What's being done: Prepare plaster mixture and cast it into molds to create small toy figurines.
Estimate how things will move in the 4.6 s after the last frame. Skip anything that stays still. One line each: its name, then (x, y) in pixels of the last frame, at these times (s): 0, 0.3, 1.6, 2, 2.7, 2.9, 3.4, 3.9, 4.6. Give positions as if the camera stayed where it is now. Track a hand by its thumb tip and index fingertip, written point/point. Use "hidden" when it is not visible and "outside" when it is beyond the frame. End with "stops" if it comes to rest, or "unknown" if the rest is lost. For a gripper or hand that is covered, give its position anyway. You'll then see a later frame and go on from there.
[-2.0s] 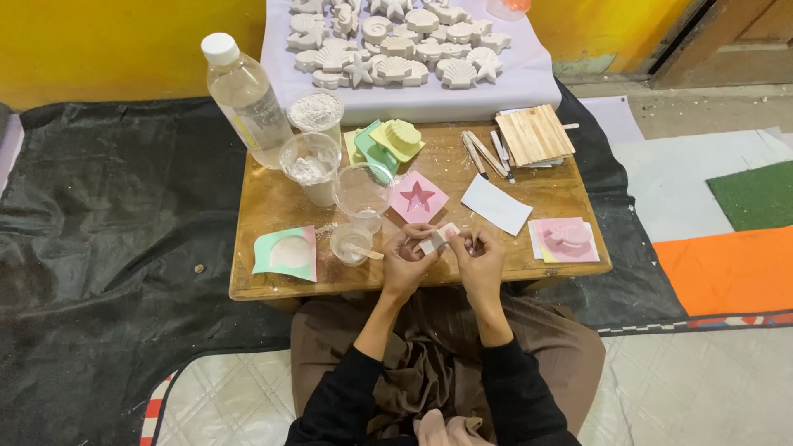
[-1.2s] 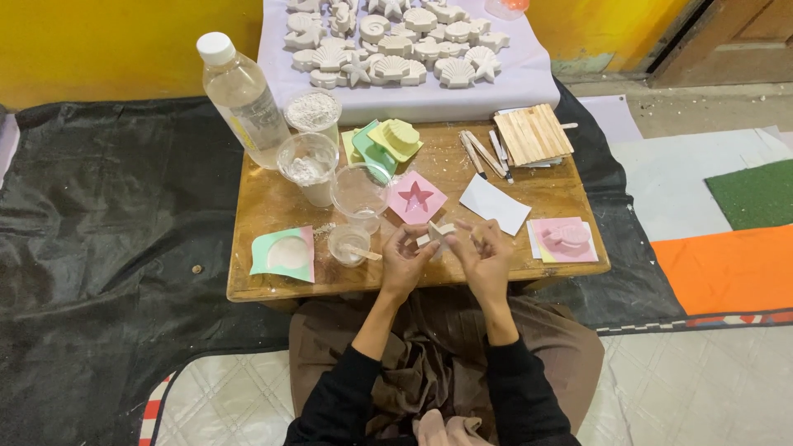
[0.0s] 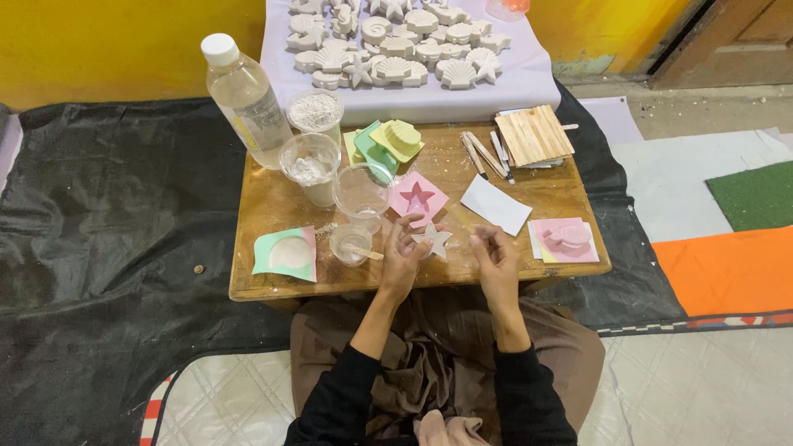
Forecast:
wooden craft stick: (472, 235) (440, 235) (469, 231) (458, 231) (438, 230) (444, 228) (442, 227) (442, 235) (437, 235)
left hand: (431, 240)/(419, 214) (432, 239)/(432, 217) (446, 248)/(426, 212) (441, 242)/(426, 221) (442, 242)/(426, 226) (441, 242)/(425, 227) (436, 240)/(419, 228) (435, 239)/(420, 225) (432, 234)/(430, 214)
right hand: (473, 237)/(472, 230) (450, 244)/(457, 240) (482, 237)/(483, 234) (468, 241)/(472, 243) (447, 240)/(452, 248) (451, 239)/(458, 246) (449, 238)/(455, 243) (457, 234)/(463, 240) (445, 237)/(453, 239)

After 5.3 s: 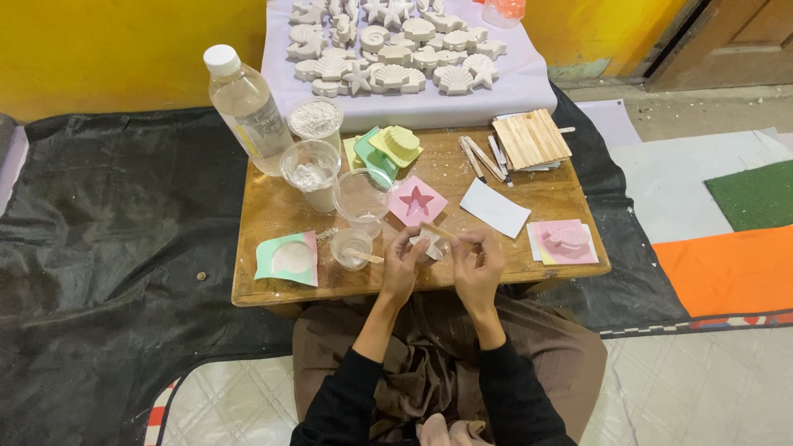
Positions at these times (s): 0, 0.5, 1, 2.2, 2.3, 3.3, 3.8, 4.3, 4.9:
wooden craft stick: (442, 233) (457, 223) (471, 233) (440, 238) (445, 233) (458, 229) (458, 244) (430, 231) (433, 228)
left hand: (426, 238)/(426, 228) (427, 237)/(430, 228) (433, 238)/(435, 231) (447, 250)/(429, 239) (448, 251)/(431, 241) (438, 245)/(429, 228) (437, 244)/(417, 220) (439, 246)/(417, 240) (437, 246)/(414, 240)
right hand: (453, 233)/(461, 238) (466, 225)/(471, 231) (439, 237)/(463, 222) (453, 246)/(458, 251) (460, 242)/(464, 248) (459, 231)/(464, 232) (464, 241)/(465, 239) (444, 239)/(448, 241) (444, 238)/(449, 243)

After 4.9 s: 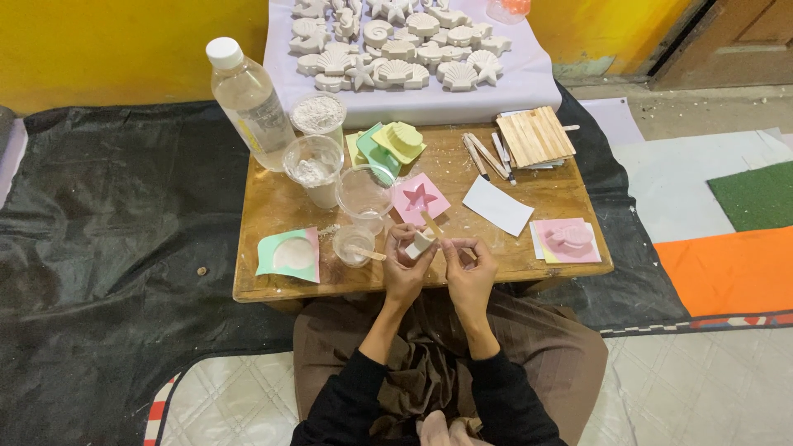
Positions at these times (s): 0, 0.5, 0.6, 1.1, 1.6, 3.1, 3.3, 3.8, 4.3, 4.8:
white plaster starfish: (421, 242) (421, 242) (421, 242) (425, 246) (427, 247) (429, 237) (429, 236) (430, 236) stops
wooden craft stick: (435, 228) (430, 230) (431, 230) (433, 235) (455, 221) (436, 234) (440, 229) (451, 220) (461, 223) (462, 221)
left hand: (438, 246)/(415, 240) (438, 248)/(413, 240) (435, 248)/(411, 242) (439, 248)/(417, 244) (442, 247)/(421, 245) (440, 238)/(431, 219) (433, 237)/(428, 221) (433, 235)/(432, 220) (438, 238)/(433, 212) (436, 241)/(428, 213)
right hand: (446, 238)/(451, 243) (439, 240)/(444, 244) (442, 239)/(447, 243) (443, 243)/(452, 245) (441, 236)/(462, 224) (447, 238)/(452, 241) (453, 232)/(458, 235) (443, 233)/(460, 230) (452, 228)/(473, 224) (467, 224)/(470, 229)

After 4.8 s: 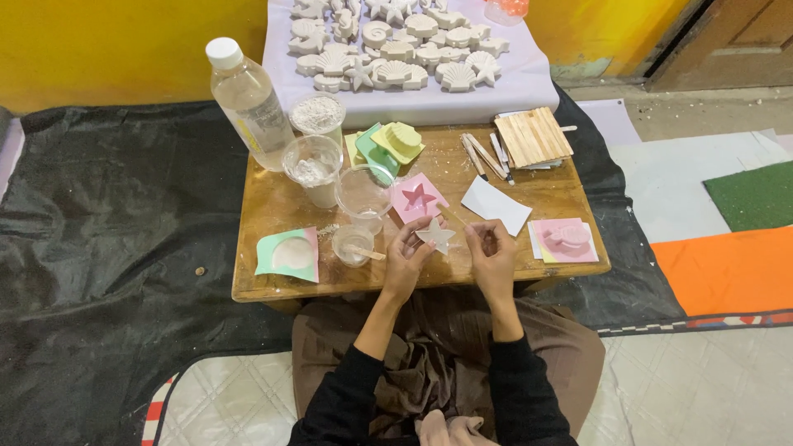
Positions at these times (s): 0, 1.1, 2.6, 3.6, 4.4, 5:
white plaster starfish: (435, 235) (440, 241) (440, 228) (439, 219) (443, 219) (451, 224)
wooden craft stick: (462, 223) (495, 224) hidden (469, 223) (478, 227) (476, 228)
left hand: (436, 243)/(428, 215) (438, 241)/(441, 223) (423, 214)/(434, 211) (434, 228)/(423, 200) (442, 225)/(431, 202) (430, 219)/(433, 203)
right hand: (467, 226)/(470, 231) (481, 222)/(483, 221) (444, 241)/(448, 220) (470, 221)/(473, 206) (495, 223)/(474, 223) (448, 236)/(466, 209)

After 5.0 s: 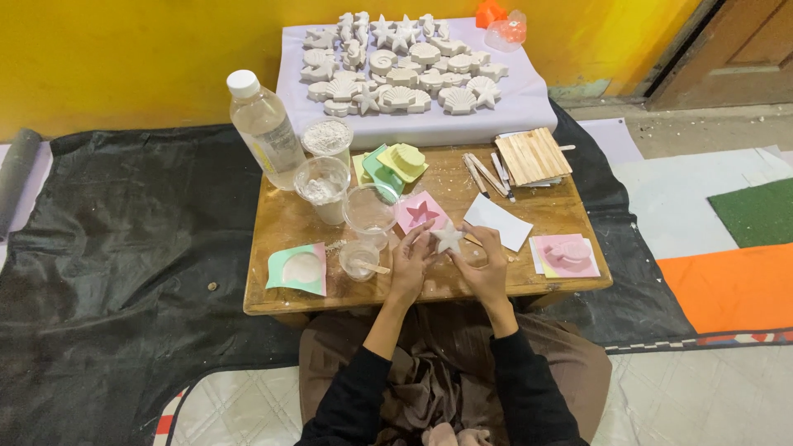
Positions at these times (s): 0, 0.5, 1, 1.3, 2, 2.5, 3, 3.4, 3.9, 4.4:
white plaster starfish: (449, 238) (448, 238) (455, 238) (470, 218) (429, 100) (408, 86) (396, 81) (397, 82) (399, 81) (400, 72)
left hand: (428, 233)/(431, 217) (434, 235)/(433, 227) (425, 234)/(430, 218) (430, 235)/(433, 223) (440, 253)/(443, 248) (438, 253)/(440, 247) (439, 256)/(442, 250) (439, 256)/(443, 251) (443, 256)/(445, 252) (455, 258)/(456, 262)
right hand: (446, 250)/(463, 223) (446, 251)/(460, 225) (456, 250)/(462, 227) (477, 226)/(480, 206) (427, 115)/(444, 89) (406, 98)/(421, 77) (395, 94)/(409, 72) (396, 94)/(407, 74) (402, 94)/(413, 70) (485, 169)/(461, 164)

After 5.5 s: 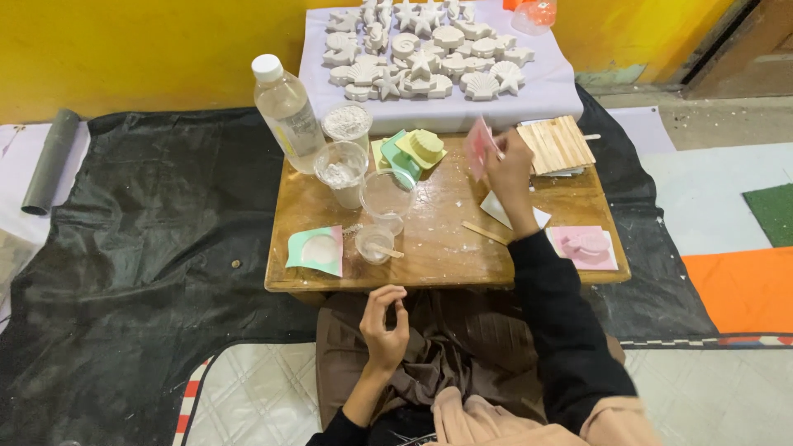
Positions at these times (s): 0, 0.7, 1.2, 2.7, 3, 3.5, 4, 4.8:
wooden craft stick: (487, 233) (494, 238) hidden (538, 222) (538, 222) (538, 222) (530, 211) (465, 239)
white rectangular card: (512, 212) (512, 212) (512, 212) (460, 223) (469, 215) (561, 144) (575, 145) (575, 145)
small clear cup with stirrer: (375, 244) (375, 244) (391, 259) (426, 265) (422, 263) (422, 262) (421, 257) (445, 264)
left hand: (398, 301)/(405, 295) (403, 289)/(381, 285) (407, 267)/(361, 249) (441, 276)/(397, 236) (439, 275)/(394, 237) (438, 274)/(393, 238) (439, 273)/(399, 239) (455, 274)/(428, 244)
right hand: (490, 142)/(495, 150) (500, 248)/(506, 242) (469, 268)/(468, 262) (463, 234)/(484, 216) (472, 216)/(478, 215) (577, 142)/(585, 140) (522, 217)/(528, 215) (454, 243)/(458, 247)

